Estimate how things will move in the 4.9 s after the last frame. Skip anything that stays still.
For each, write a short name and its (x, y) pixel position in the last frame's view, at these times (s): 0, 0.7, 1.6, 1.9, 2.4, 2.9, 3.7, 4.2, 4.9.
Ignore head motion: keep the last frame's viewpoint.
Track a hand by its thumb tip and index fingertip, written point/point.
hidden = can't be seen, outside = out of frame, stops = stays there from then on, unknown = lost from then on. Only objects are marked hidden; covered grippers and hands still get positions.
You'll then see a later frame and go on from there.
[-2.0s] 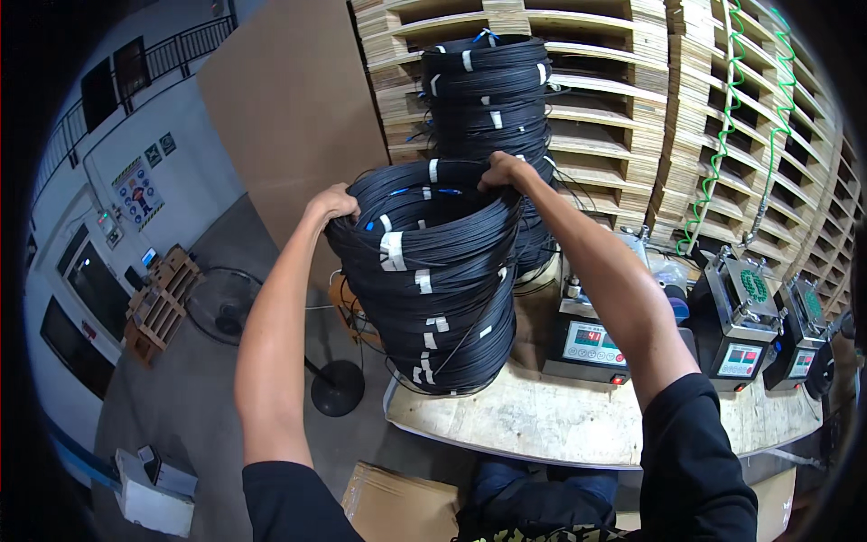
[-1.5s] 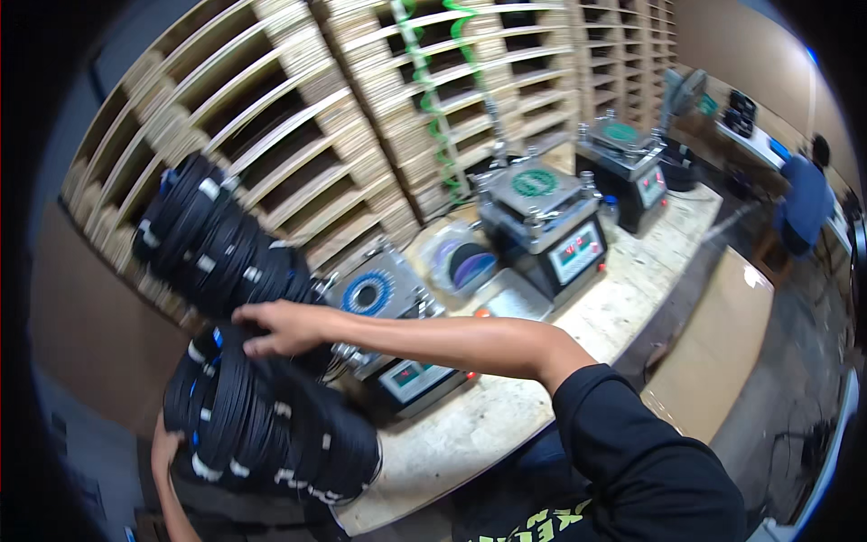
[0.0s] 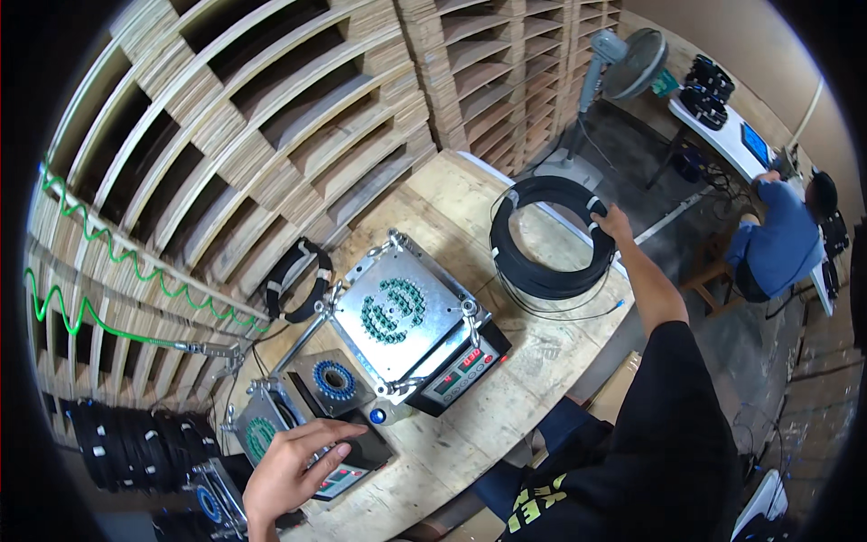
black cable coil with blue connectors: (551, 232) (599, 226) (639, 538) (576, 505) (492, 434) (446, 373) (435, 357) (439, 366) (441, 367)
left hand: (351, 448)/(360, 431) (518, 459)/(522, 436) unknown
right hand: (594, 213)/(606, 204) (609, 184)/(618, 155) (681, 467)/(755, 515) (553, 447)/(497, 438) (527, 364)/(509, 324) (490, 298)/(487, 294) (532, 290)/(524, 255) (509, 372)/(505, 376) (533, 374)/(522, 370)

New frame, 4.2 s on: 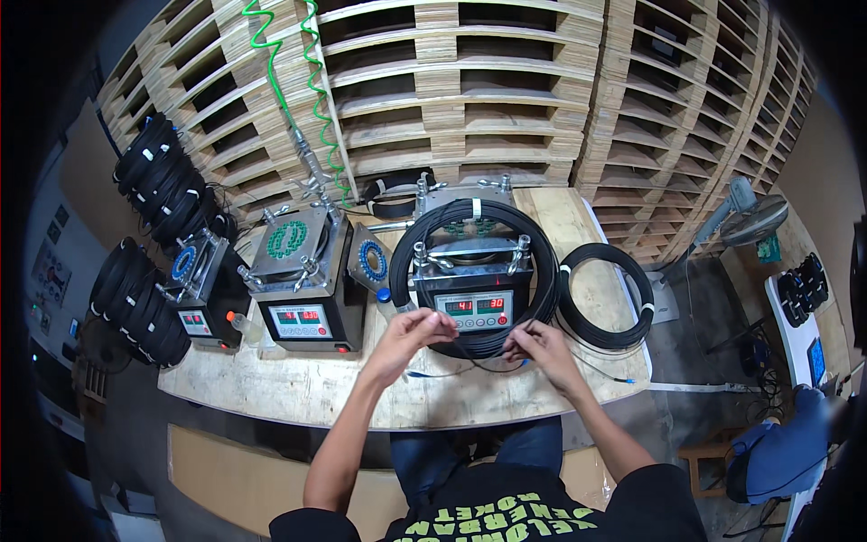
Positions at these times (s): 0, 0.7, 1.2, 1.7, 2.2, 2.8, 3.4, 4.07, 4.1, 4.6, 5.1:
left hand: (435, 314)/(448, 322) (420, 335)/(421, 327) (369, 290)/(372, 279) (407, 260)/(422, 255) (471, 303)/(472, 299) (468, 324)/(457, 325) (477, 313)/(476, 283) (480, 314)/(471, 306) (480, 314)/(473, 306) (467, 308)/(468, 315) (451, 305)/(448, 305)
right hand: (518, 332)/(511, 338) (536, 349)/(530, 336) (582, 283)/(584, 272) (560, 253)/(541, 254) (521, 278)/(511, 290) (496, 302)/(484, 326) (492, 325)/(483, 290) (487, 325)/(477, 304) (487, 325)/(478, 304) (483, 330)/(481, 312) (488, 331)/(483, 316)

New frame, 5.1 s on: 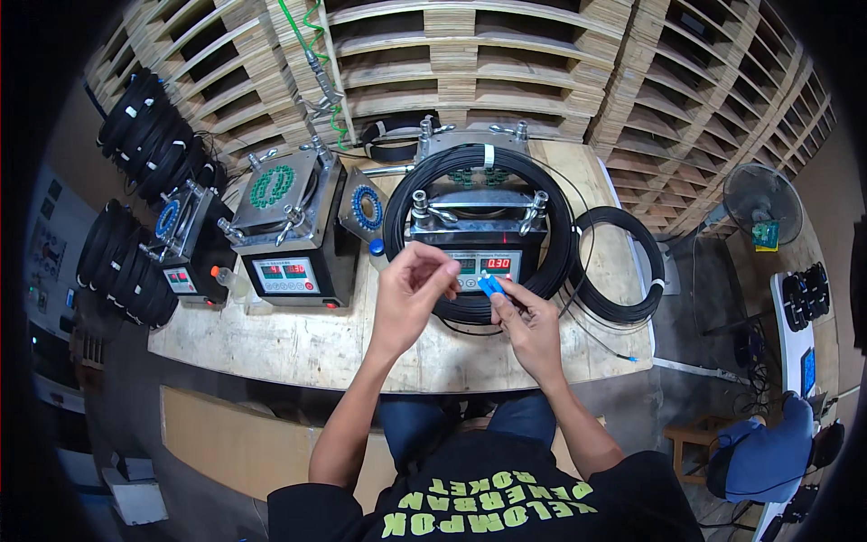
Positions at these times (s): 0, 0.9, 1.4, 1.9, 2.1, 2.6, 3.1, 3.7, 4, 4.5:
left hand: (453, 267)/(450, 266) (390, 260)/(392, 258) (248, 273)/(247, 276) (290, 265)/(293, 255) (485, 291)/(479, 269) (368, 257)/(389, 245) (421, 113)/(417, 116) (459, 140)/(459, 137) (453, 140)/(451, 136) (445, 139)/(447, 134)
right hand: (493, 298)/(488, 279) (507, 300)/(499, 285) (511, 302)/(503, 288) (513, 281)/(513, 282) (503, 281)/(502, 281) (592, 273)/(581, 276) (535, 142)/(535, 140) (505, 143)/(496, 139) (507, 146)/(505, 144) (482, 147)/(480, 145)

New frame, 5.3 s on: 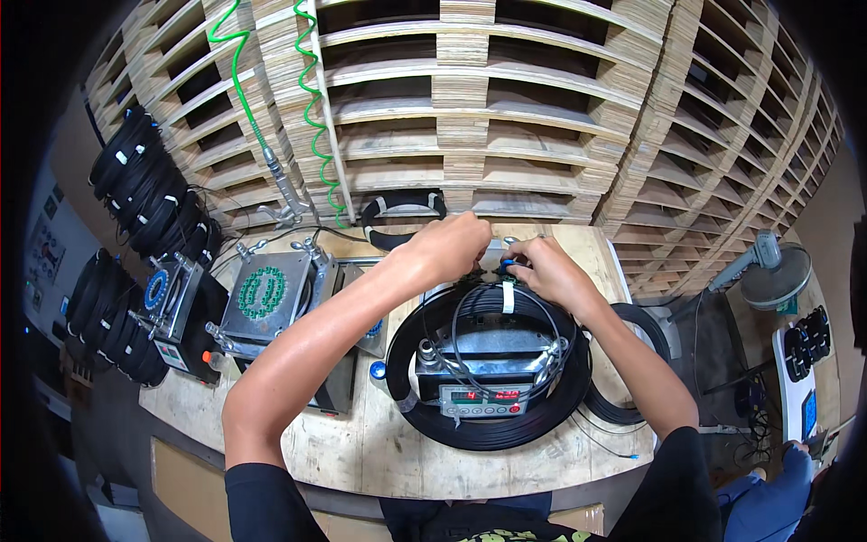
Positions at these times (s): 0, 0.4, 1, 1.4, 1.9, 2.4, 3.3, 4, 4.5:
left hand: (467, 258)/(471, 256) (484, 257)/(491, 257) (484, 250)/(496, 248) (474, 251)/(501, 246) (471, 253)/(500, 247) (466, 254)/(499, 248) (445, 191)/(458, 200) (424, 216)/(431, 232) (426, 213)/(432, 226)
right hand: (512, 268)/(508, 257) (518, 270)/(514, 260) (506, 235)/(515, 229) (542, 220)/(543, 214) (530, 216)/(527, 230) (528, 227)/(532, 225) (527, 257)/(552, 214) (524, 254)/(551, 221) (530, 250)/(556, 218)

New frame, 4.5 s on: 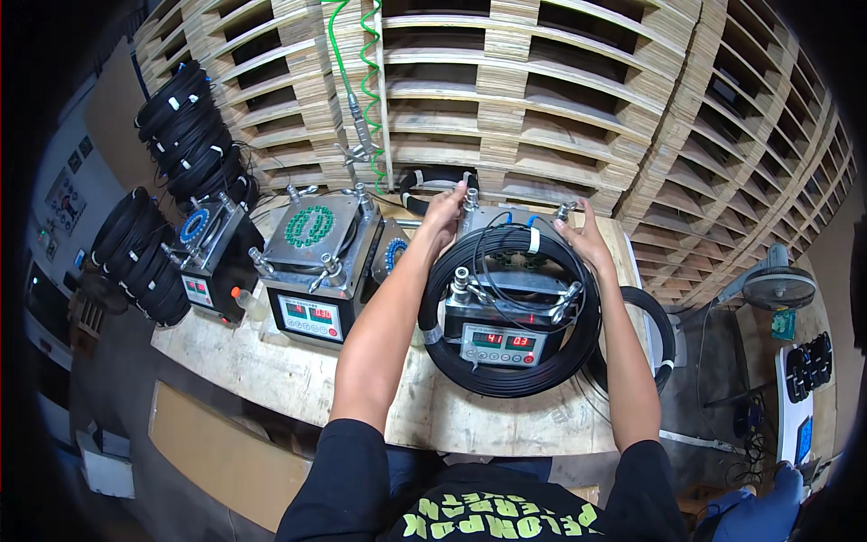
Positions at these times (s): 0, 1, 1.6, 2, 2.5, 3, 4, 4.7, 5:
left hand: (464, 180)/(468, 193) (444, 220)/(437, 190) (467, 300)/(452, 301) (437, 287)/(426, 282) (438, 291)/(427, 284) (444, 283)/(413, 257) (446, 277)/(433, 261) stops
right hand: (553, 221)/(578, 198) (549, 217)/(575, 198) (549, 218)/(571, 199) (568, 225)/(584, 209) (604, 280)/(600, 269) (547, 326)/(581, 312) (591, 308)/(597, 306) (584, 315)/(596, 299) (548, 351)/(560, 344)

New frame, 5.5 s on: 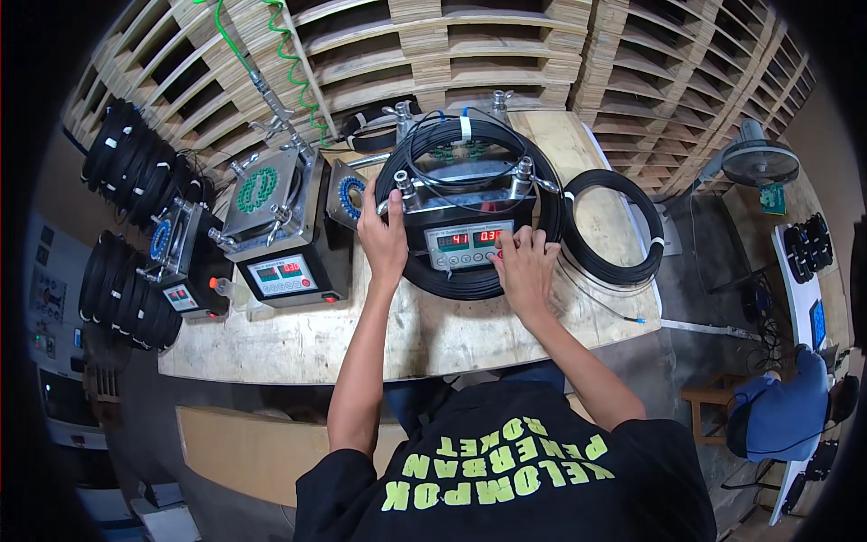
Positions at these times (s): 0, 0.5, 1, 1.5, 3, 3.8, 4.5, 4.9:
left hand: (395, 190)/(381, 179) (393, 201)/(379, 184) (368, 207)/(376, 189) (368, 208)/(377, 194) (389, 105)/(398, 119) (387, 96)/(398, 110) (408, 102)/(389, 107) (406, 103)/(393, 109)
right hand: (496, 256)/(505, 240) (529, 239)/(537, 235) (562, 188)/(552, 193) (561, 186)/(550, 189) (506, 93)/(508, 105) (500, 83)/(499, 90) (513, 83)/(503, 97) (503, 85)/(506, 98)

